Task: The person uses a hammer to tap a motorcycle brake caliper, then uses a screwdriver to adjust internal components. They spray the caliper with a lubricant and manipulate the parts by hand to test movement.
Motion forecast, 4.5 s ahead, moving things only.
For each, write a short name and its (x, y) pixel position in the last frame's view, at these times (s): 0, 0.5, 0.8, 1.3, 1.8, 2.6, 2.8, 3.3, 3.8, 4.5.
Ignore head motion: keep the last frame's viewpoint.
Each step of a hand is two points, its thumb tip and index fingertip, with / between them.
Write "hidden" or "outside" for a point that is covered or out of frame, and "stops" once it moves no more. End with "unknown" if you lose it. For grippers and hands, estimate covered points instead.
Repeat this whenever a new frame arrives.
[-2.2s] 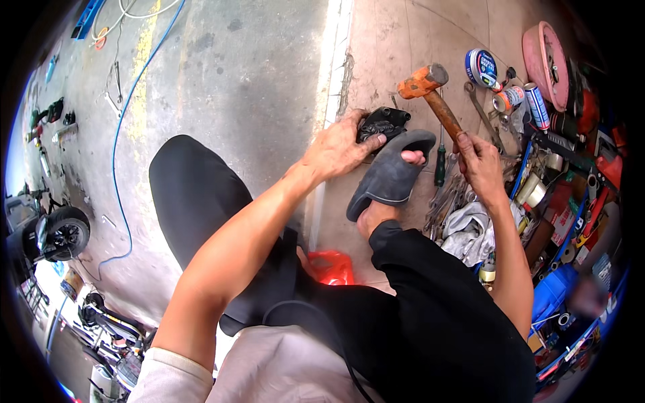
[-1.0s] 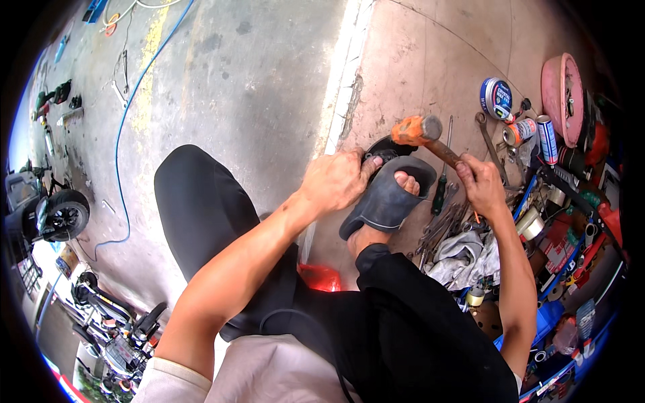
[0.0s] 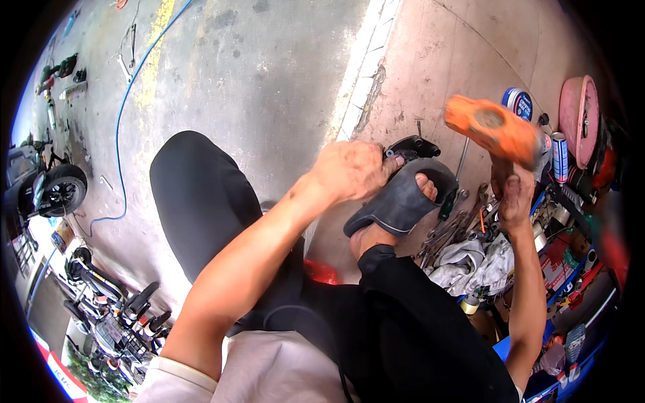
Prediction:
orange-headed hammer: (501, 147) (502, 169) (505, 141) (537, 177) (489, 165) (520, 178) (501, 146) (560, 179) (568, 216) (483, 191)
left hand: (400, 164)/(373, 166) (382, 80)/(366, 81) (362, 64)/(356, 68) (368, 59)/(364, 66) (371, 53)/(368, 56) (367, 54)/(362, 54) (359, 50)/(355, 51) (362, 49)/(357, 52) (374, 56)/(368, 58) (419, 144)/(392, 123)
right hand: (496, 172)/(494, 170) (506, 181)/(488, 185) (525, 172)/(497, 173) (542, 204)/(505, 182) (512, 185)/(495, 194) (508, 186)/(491, 196) (520, 164)/(505, 196) (546, 190)/(519, 198) (549, 207)/(521, 211) (487, 214)/(458, 220)

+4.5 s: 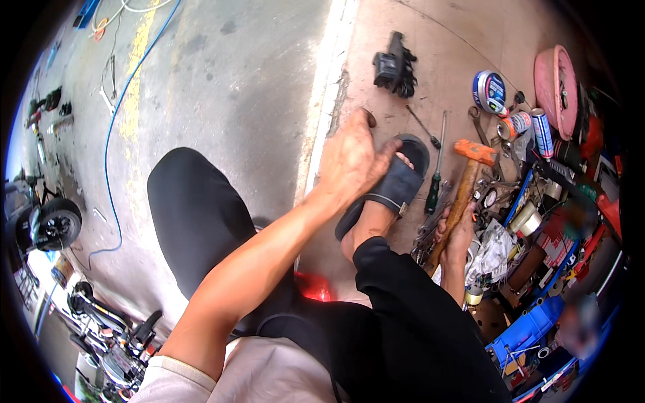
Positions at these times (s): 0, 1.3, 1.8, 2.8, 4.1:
orange-headed hammer: (468, 179) (446, 209) (426, 218) stops
black brake caliper: (395, 68) (395, 78) (407, 88) (388, 57) (376, 52)
left hand: (394, 143)/(366, 125) (382, 106)/(390, 44) (393, 114)/(398, 55) (350, 70)/(374, 52) (352, 78)/(354, 21)
right hand: (475, 203)/(447, 214) (436, 229)/(406, 240) (432, 225)/(405, 230) (428, 217)/(410, 225) (423, 215)/(408, 222)

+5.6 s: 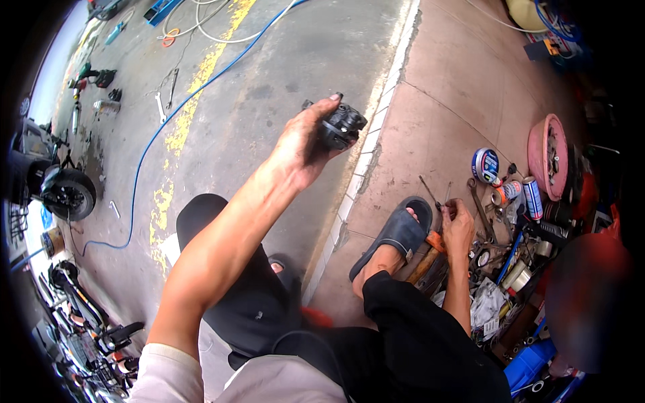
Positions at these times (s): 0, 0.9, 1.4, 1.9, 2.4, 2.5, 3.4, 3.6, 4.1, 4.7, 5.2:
black brake caliper: (340, 125) (358, 146) (361, 155) (370, 156) (363, 152) (363, 154) (369, 151) (370, 152) (372, 146) (372, 142) (366, 147)
small black-handled screwdriver: (432, 195) (387, 180) (380, 184) (392, 182) (385, 180) stops
left hand: (333, 98)/(337, 103) (352, 114)/(361, 123) (365, 128)/(369, 140) (366, 125)/(378, 136) (361, 125)/(367, 136) (360, 125)/(368, 135) (356, 121)/(367, 133) (363, 123)/(362, 135) (372, 122)/(351, 130) (370, 125)/(344, 128) (361, 122)/(357, 129)
right hand: (442, 209)/(448, 205) (402, 202)/(397, 175) (402, 205)/(393, 181) (415, 205)/(413, 181) (406, 204)/(400, 179) (407, 198)/(399, 174) (418, 208)/(414, 185) (412, 203)/(408, 180) (412, 207)/(410, 185) (415, 206)/(411, 181) (418, 197)/(408, 173)

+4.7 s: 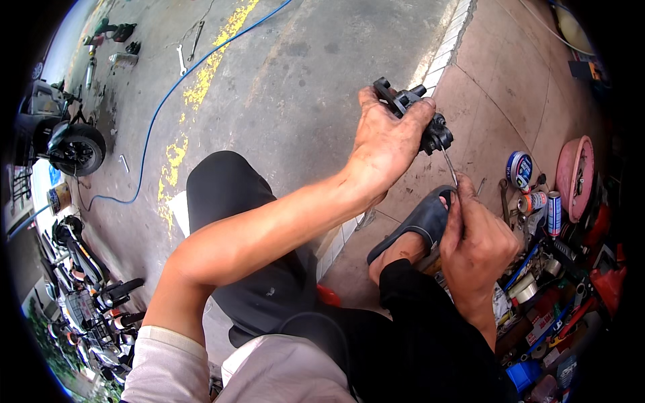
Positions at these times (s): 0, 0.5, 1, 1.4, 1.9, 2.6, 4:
black brake caliper: (423, 121) (417, 125) (419, 134) (415, 135) (417, 135) (408, 146) (393, 126)
small black-handled screwdriver: (453, 173) (450, 172) (454, 171) (449, 171) (446, 165) (434, 166) (442, 164)
left hand: (427, 101)/(392, 99) (418, 96)/(409, 103) (421, 102)/(427, 115) (415, 103)/(424, 118) (410, 103)/(421, 120) (392, 118)/(417, 139) (372, 98)/(406, 120)
right hand: (460, 200)/(462, 173) (463, 191)/(459, 163) (467, 194)/(463, 165) (457, 192)/(457, 168) (457, 187)/(456, 163) (445, 178)/(445, 163) (455, 171)/(447, 175)

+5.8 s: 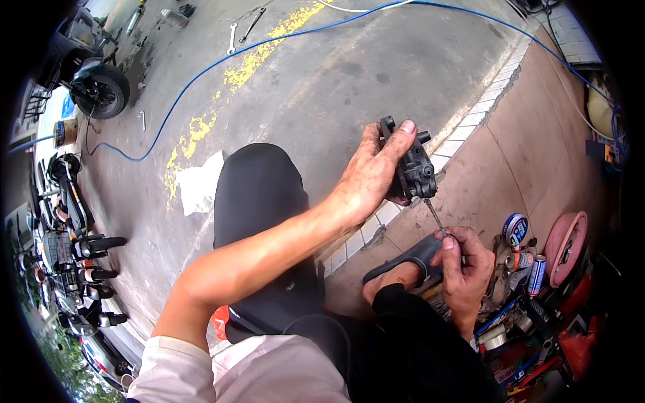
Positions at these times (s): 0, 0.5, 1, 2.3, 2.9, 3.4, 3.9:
black brake caliper: (411, 164) (387, 151) (384, 145) (384, 143) (386, 144) (386, 155) (384, 159)
small black-handled screwdriver: (438, 224) (420, 204) (418, 199) (412, 204) (418, 200) (410, 210) (411, 199)
left hand: (403, 122)/(399, 141) (393, 130)/(360, 125) (403, 141)/(357, 119) (385, 124)/(360, 116) (398, 128)/(365, 121) (387, 123)/(359, 120) (373, 117)/(381, 138)
right hand: (446, 243)/(443, 239) (426, 224)/(429, 217) (423, 213)/(421, 210) (419, 219)/(410, 218) (420, 211)/(419, 208) (413, 218)/(409, 213) (411, 215)/(407, 207)

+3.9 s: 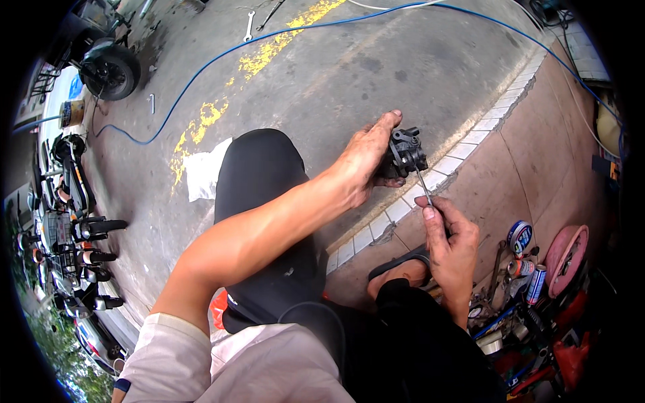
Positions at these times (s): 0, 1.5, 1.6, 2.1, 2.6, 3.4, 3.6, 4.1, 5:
black brake caliper: (403, 153) (387, 129) (387, 129) (397, 132) (392, 116) (303, 71) (319, 80) (354, 96) (377, 112)
small black-handled screwdriver: (427, 195) (457, 205) (458, 208) (471, 204) (451, 141) (430, 93) (430, 83) (389, 110) (408, 124)
left hand: (397, 111)/(401, 133) (375, 89)/(381, 111) (371, 89)/(382, 113) (386, 91)/(393, 117) (379, 76)/(383, 95) (336, 81)/(279, 46) (359, 113)/(294, 40) (394, 137)/(347, 51) (406, 161)/(381, 72)
right hand: (427, 211)/(423, 203) (460, 208)/(462, 210) (463, 209)/(464, 210) (474, 209)/(471, 211) (471, 156)/(471, 151) (452, 125)/(450, 113) (453, 122)/(449, 97) (414, 135)/(414, 121) (441, 160)/(433, 140)

